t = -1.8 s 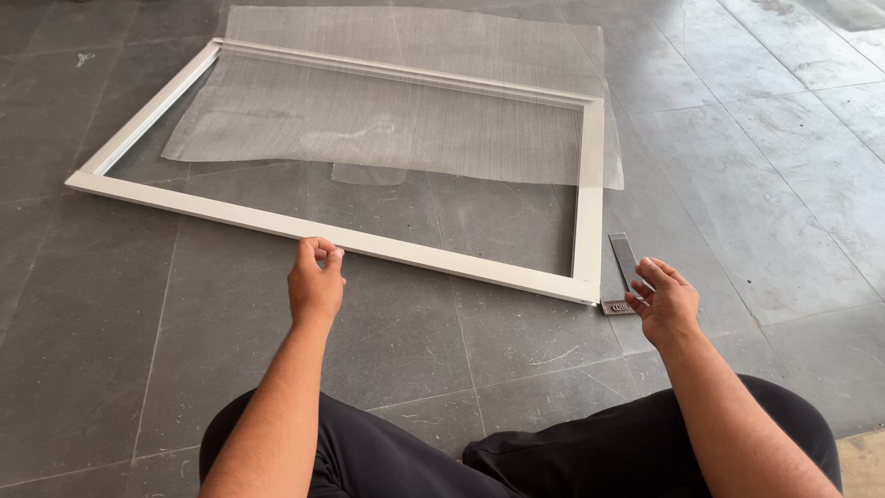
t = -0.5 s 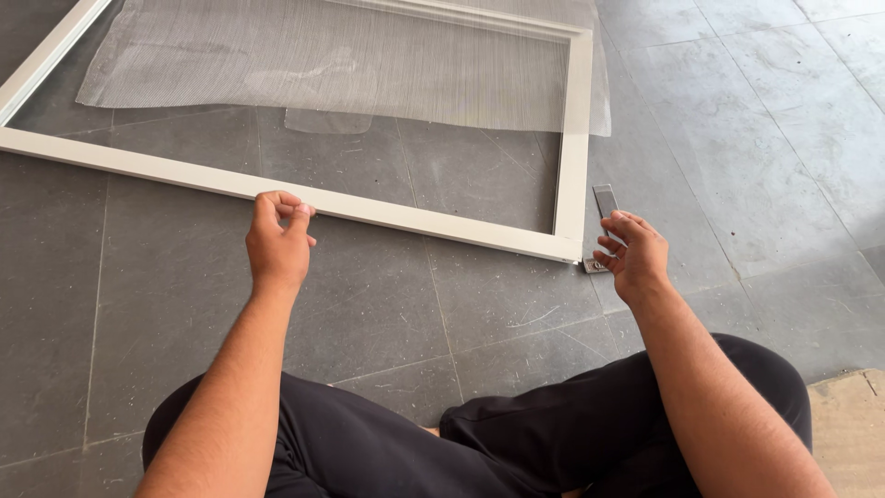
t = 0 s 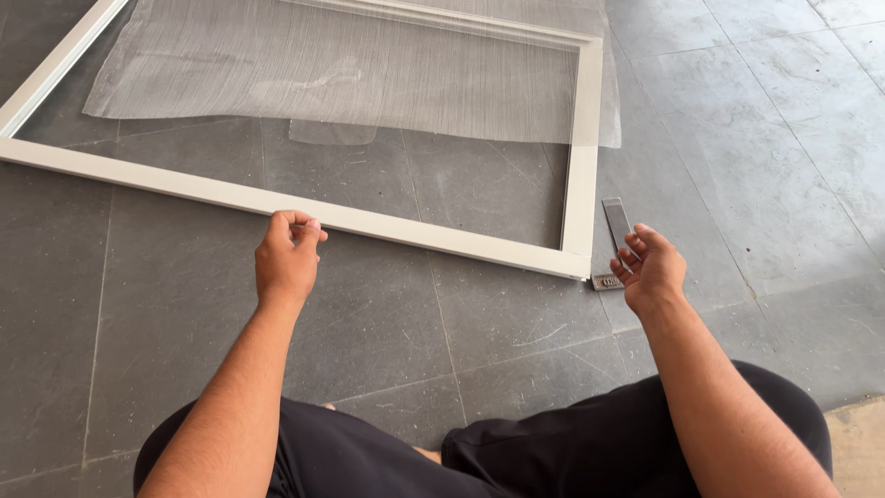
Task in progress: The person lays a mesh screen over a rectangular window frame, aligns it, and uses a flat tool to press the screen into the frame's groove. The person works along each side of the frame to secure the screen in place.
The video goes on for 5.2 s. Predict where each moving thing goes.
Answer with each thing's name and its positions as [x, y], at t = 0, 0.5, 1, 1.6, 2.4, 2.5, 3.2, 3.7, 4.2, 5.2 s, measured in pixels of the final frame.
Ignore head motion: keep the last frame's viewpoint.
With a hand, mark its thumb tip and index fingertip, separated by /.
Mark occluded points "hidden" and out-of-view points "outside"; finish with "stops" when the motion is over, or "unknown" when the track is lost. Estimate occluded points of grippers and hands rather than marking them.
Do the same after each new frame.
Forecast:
white rectangular window frame: [325, 113] [325, 113] [324, 115] [314, 125] [314, 125] [314, 125] [291, 83] [372, 139] stops
gray mesh screen sheet: [366, 53] [366, 53] [366, 53] [353, 19] [355, 38] [336, 91] [322, 91] [336, 101] [363, 137] [469, 157]
clear plastic bag: [332, 116] [332, 116] [332, 116] [332, 116] outside hidden hidden hidden hidden hidden
left hand: [315, 225]/[312, 229] [354, 229]/[327, 189] [360, 256]/[329, 230] [348, 221]/[328, 207] outside unknown
right hand: [641, 229]/[638, 234] [611, 214]/[607, 215] [566, 215]/[583, 194] [535, 101]/[536, 108] [533, 153]/[527, 144] [478, 211]/[470, 194] [522, 245]/[516, 212] [523, 271]/[489, 250] [582, 271]/[564, 235] [550, 254]/[595, 261]

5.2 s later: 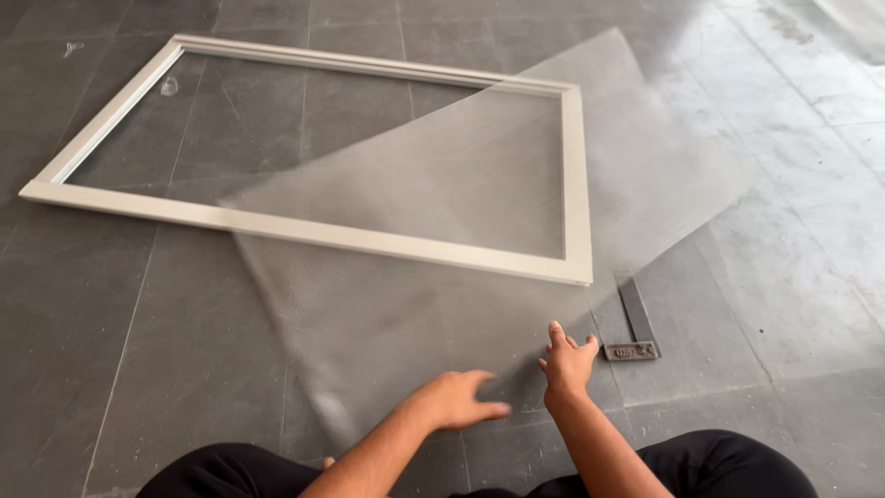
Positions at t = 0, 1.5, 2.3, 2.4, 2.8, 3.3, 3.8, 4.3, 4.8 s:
gray mesh screen sheet: [477, 228] [350, 220] [349, 256] [347, 257] [341, 258] [341, 246] [355, 231] [342, 210] [351, 217]
left hand: [495, 405]/[469, 369] [489, 380]/[494, 370] [491, 383]/[485, 377] [490, 381]/[483, 379] [481, 371]/[472, 359] [314, 421]/[287, 409] outside [463, 398]/[454, 379] [461, 371]/[463, 368]
right hand: [555, 322]/[598, 329] [515, 384]/[514, 370] [510, 386]/[509, 375] [510, 383]/[509, 374] [506, 371]/[505, 368] [518, 319]/[517, 321] [527, 340]/[527, 344] [485, 368]/[482, 358] [484, 371]/[486, 367]

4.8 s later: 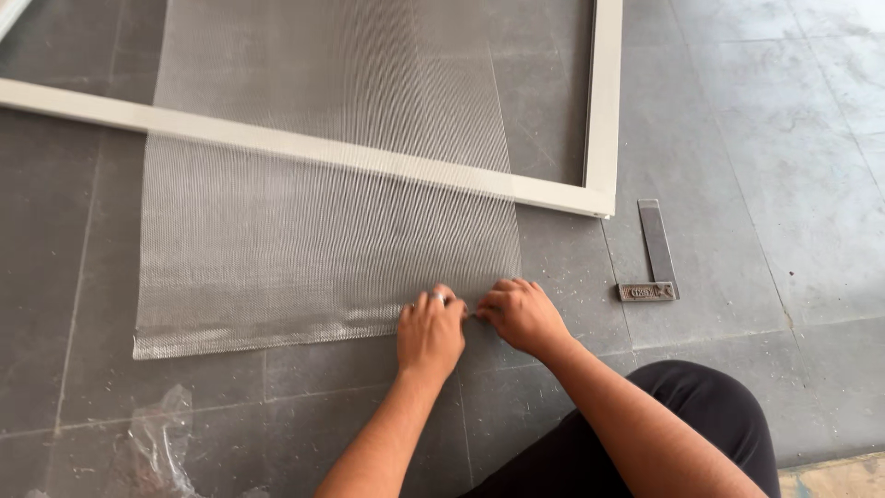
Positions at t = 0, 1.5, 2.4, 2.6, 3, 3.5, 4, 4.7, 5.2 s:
gray mesh screen sheet: [329, 131] [368, 140] [383, 139] [414, 144] [416, 144] [435, 143] [442, 142] [466, 132] [489, 122]
left hand: [456, 314]/[459, 311] [444, 312]/[437, 310] [439, 330]/[434, 329] [442, 357]/[437, 338] [429, 340]/[426, 335] [426, 359]/[419, 345] [424, 345]/[417, 339] [408, 336]/[407, 337] [411, 354]/[402, 339]
right hand: [482, 315]/[484, 311] [464, 319]/[467, 314] [468, 328]/[472, 323] [488, 331]/[489, 323] [453, 338]/[458, 332] [455, 348]/[455, 337] [443, 339]/[450, 336] [431, 339]/[433, 335] [440, 343]/[442, 334]

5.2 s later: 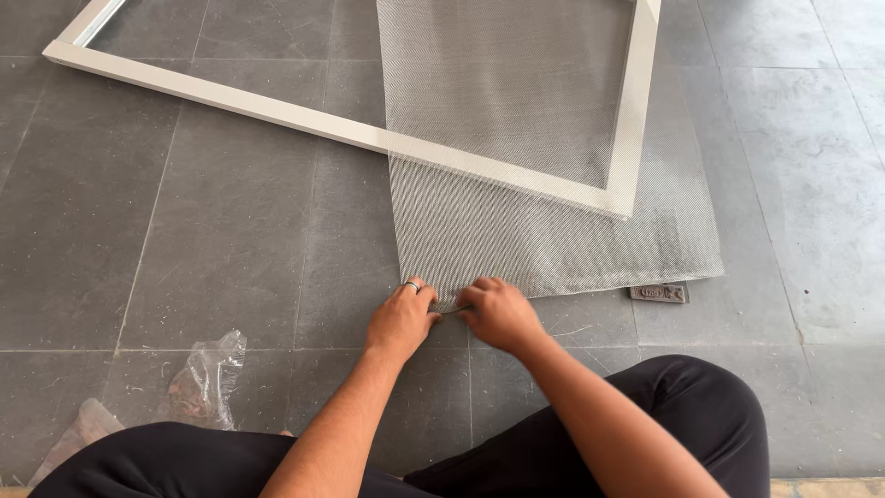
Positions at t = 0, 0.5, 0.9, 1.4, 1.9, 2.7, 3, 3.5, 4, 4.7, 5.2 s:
gray mesh screen sheet: [535, 108] [530, 117] [555, 100] [542, 99] [538, 94] [496, 128] [478, 127] [360, 136] [325, 142] [276, 172] [205, 178]
left hand: [437, 315]/[431, 302] [432, 311]/[423, 303] [434, 314]/[423, 306] [436, 303]/[425, 307] [440, 311]/[421, 298] [299, 279]/[309, 285] [310, 294]/[317, 306] [420, 301]/[415, 310] [415, 304]/[397, 308] [325, 285]/[332, 294] [375, 288]/[367, 311]
right hand: [465, 309]/[467, 302] [449, 309]/[452, 309] [474, 297]/[477, 296] [446, 304]/[459, 301] [462, 317]/[463, 295] [469, 329]/[488, 280] [472, 318]/[478, 287] [516, 271]/[532, 270] [502, 294]/[533, 261] [512, 290]/[536, 251] [527, 261]/[533, 254]

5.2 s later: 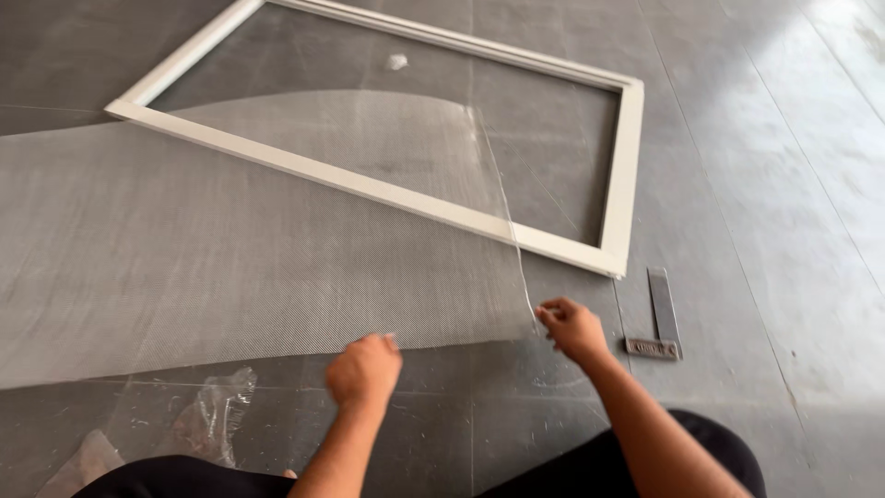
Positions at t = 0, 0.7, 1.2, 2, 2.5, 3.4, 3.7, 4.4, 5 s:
gray mesh screen sheet: [242, 232] [300, 214] [310, 215] [314, 213] [301, 199] [299, 203] [306, 212] [310, 215] [319, 217]
left hand: [390, 337]/[380, 360] [510, 329]/[510, 313] [503, 328]/[503, 321] [507, 317]/[503, 317] [503, 330]/[500, 311] [494, 315]/[487, 311] [498, 345]/[495, 325] [492, 326]/[488, 314] [487, 350]/[487, 343]
right hand: [534, 314]/[540, 308] [529, 330]/[525, 316] [528, 331]/[527, 320] [525, 319]/[523, 318] [531, 314]/[532, 308] [512, 320]/[514, 320] [532, 335]/[533, 330] [517, 328]/[524, 328] [508, 349]/[510, 344]

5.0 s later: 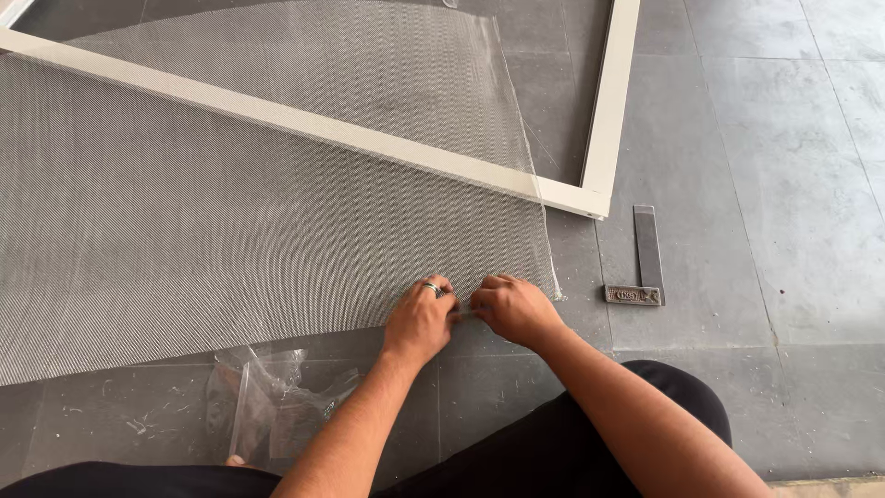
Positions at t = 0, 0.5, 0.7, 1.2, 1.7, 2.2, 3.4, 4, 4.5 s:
gray mesh screen sheet: [242, 173] [254, 182] [264, 170] [274, 159] [287, 168] [292, 160] [312, 167] [322, 158] [353, 170]
left hand: [452, 315]/[451, 307] [459, 317]/[454, 305] [456, 317]/[452, 303] [447, 290]/[440, 289] [449, 309]/[445, 298] [446, 292]/[441, 286] [437, 320]/[433, 301] [433, 294]/[429, 282] [437, 318]/[436, 306]
right hand: [474, 313]/[476, 307] [495, 299]/[498, 295] [492, 310]/[494, 301] [468, 295]/[472, 293] [472, 310]/[472, 302] [467, 287]/[471, 286] [479, 301]/[479, 299] [455, 297]/[459, 295] [465, 316]/[467, 308]

